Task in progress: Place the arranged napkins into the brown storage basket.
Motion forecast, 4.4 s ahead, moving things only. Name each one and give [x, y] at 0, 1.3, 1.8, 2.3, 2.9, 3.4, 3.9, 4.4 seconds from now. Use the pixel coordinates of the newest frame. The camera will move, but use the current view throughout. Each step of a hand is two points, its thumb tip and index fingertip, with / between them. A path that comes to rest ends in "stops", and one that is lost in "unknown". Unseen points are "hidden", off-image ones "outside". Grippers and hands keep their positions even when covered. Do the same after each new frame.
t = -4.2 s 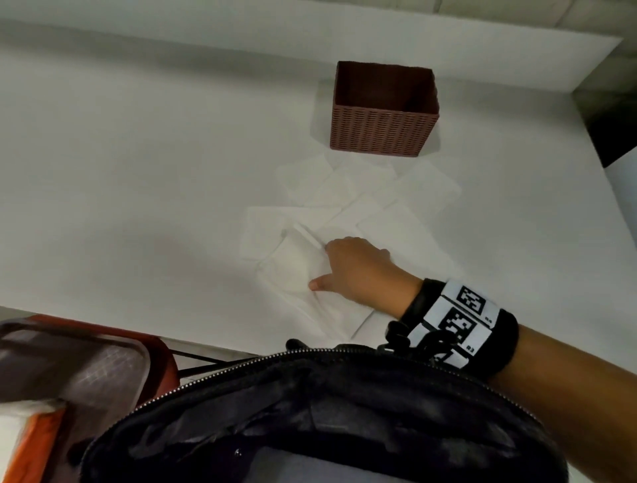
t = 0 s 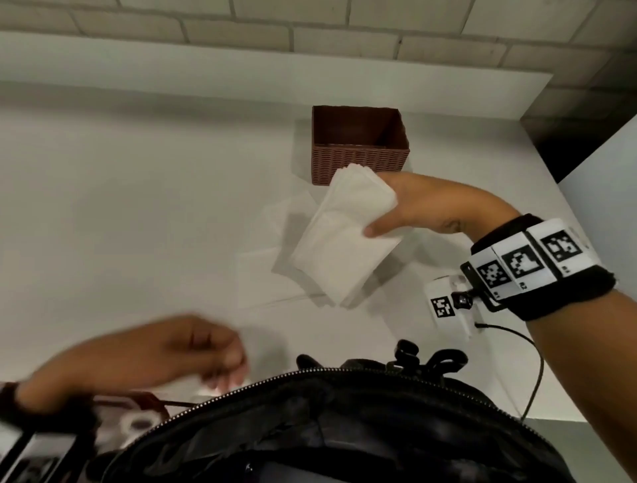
stack of white napkins: hidden [315, 164] [303, 160] [293, 169] [250, 194] [233, 204] [205, 211] [160, 229]
small bunch of white napkins: hidden hidden [399, 234] [407, 180] [366, 229] [368, 238] [337, 208] [269, 277]

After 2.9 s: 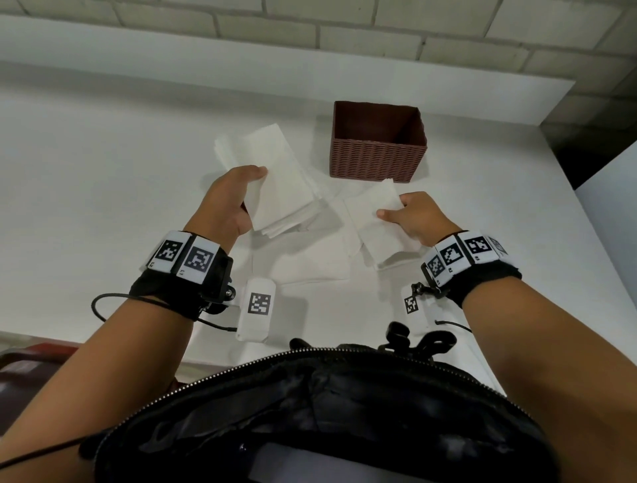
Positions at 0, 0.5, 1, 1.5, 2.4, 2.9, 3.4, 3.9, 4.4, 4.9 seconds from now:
stack of white napkins: [273, 179] [256, 188] [230, 193] [188, 207] [219, 171] [245, 170] [259, 170] [258, 175] [252, 189] [248, 195]
small bunch of white napkins: [380, 221] [382, 231] [355, 197] [285, 260] [284, 246] [346, 217] [348, 218] [352, 198] [334, 211] [327, 218]
left hand: [269, 171]/[270, 169] [252, 178]/[253, 176] [223, 183]/[222, 180] [180, 199]/[179, 197] [216, 165]/[219, 162] [243, 162]/[244, 158] [255, 162]/[256, 159] [254, 168]/[254, 164] [248, 188]/[245, 180] [244, 194]/[242, 185]
right hand: [376, 210]/[383, 210] [373, 225]/[403, 218] [347, 202]/[341, 185] [283, 265]/[282, 256] [285, 249]/[286, 240] [359, 207]/[361, 206] [358, 199]/[385, 200] [354, 186]/[364, 187] [321, 193]/[328, 184] [310, 198]/[337, 183]

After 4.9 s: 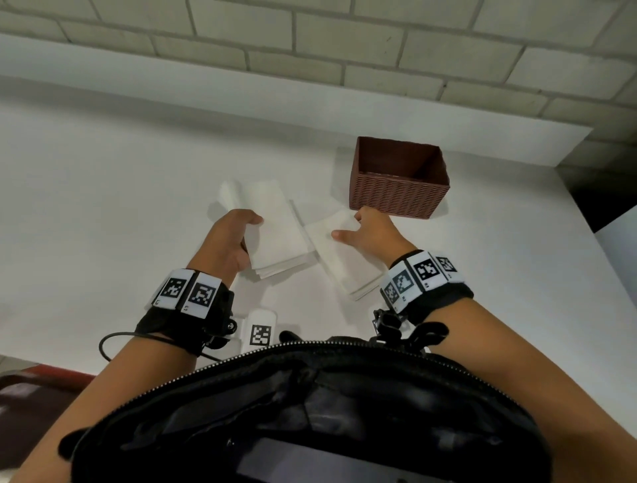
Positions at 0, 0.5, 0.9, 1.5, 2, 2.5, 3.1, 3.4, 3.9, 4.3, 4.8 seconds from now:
stack of white napkins: [271, 226] [276, 230] [294, 226] [348, 214] [348, 196] [353, 190] [372, 202] [364, 200] [364, 192] [358, 186] [371, 202]
small bunch of white napkins: [346, 251] [342, 252] [355, 183] hidden hidden hidden hidden hidden hidden hidden hidden
left hand: [267, 225]/[266, 216] [269, 224]/[269, 218] [294, 221]/[292, 209] [334, 182]/[358, 191] [325, 182]/[338, 175] [310, 149]/[345, 149] [318, 160]/[342, 158] [316, 161]/[351, 161] [328, 157]/[366, 160] [342, 166]/[363, 170] [323, 162]/[351, 160]
right hand: [332, 231]/[357, 216] [336, 246]/[361, 240] [349, 173]/[366, 160] [371, 187]/[374, 186] [368, 216]/[381, 192] [364, 215]/[420, 162] [384, 211]/[406, 183] [378, 213]/[408, 173] [374, 208]/[416, 163] [375, 203]/[375, 173] [383, 193]/[437, 159]

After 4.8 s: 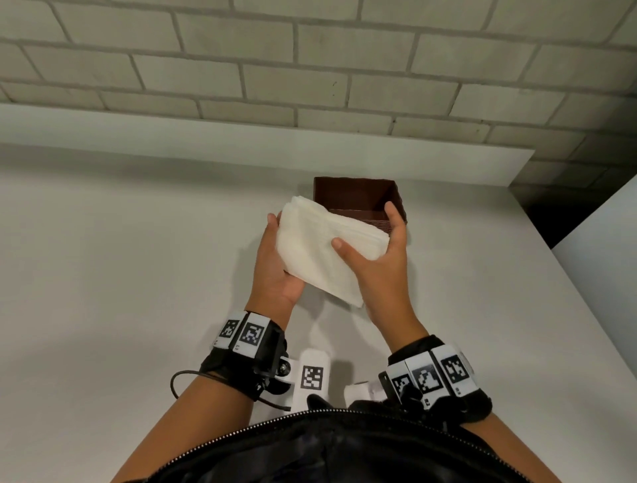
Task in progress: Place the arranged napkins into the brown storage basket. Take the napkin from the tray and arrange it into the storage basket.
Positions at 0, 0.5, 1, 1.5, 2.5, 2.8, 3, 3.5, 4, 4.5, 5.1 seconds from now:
stack of white napkins: [326, 249] [336, 233] [367, 195] hidden hidden hidden [331, 222] stops
left hand: [274, 213]/[302, 208] [313, 208]/[301, 200] [335, 189]/[336, 180] unknown
right hand: [335, 241]/[386, 202] [350, 243]/[350, 233] [392, 185]/[394, 180] unknown

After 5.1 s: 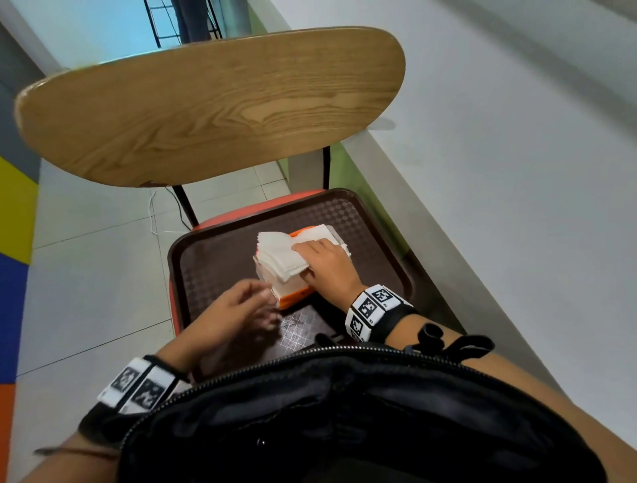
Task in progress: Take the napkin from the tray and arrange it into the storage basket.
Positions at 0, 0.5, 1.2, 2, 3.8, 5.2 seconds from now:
thick stack of white napkins: hidden [323, 235] outside outside outside outside

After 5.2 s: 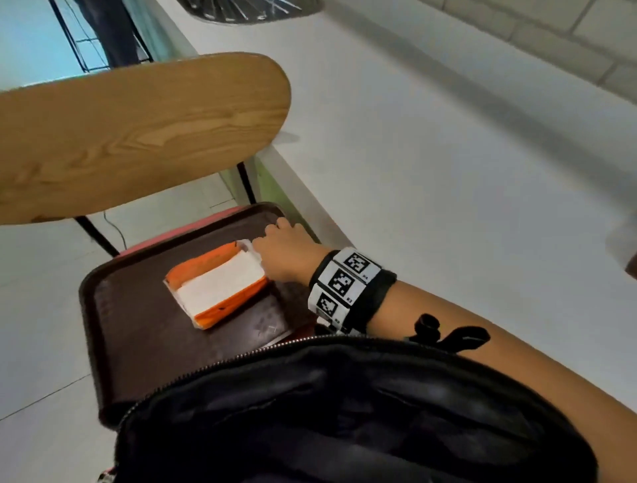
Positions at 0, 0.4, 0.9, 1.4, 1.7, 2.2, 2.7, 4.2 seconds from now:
stack of folded white napkins: [219, 284] hidden hidden hidden [310, 196] [575, 309] outside outside

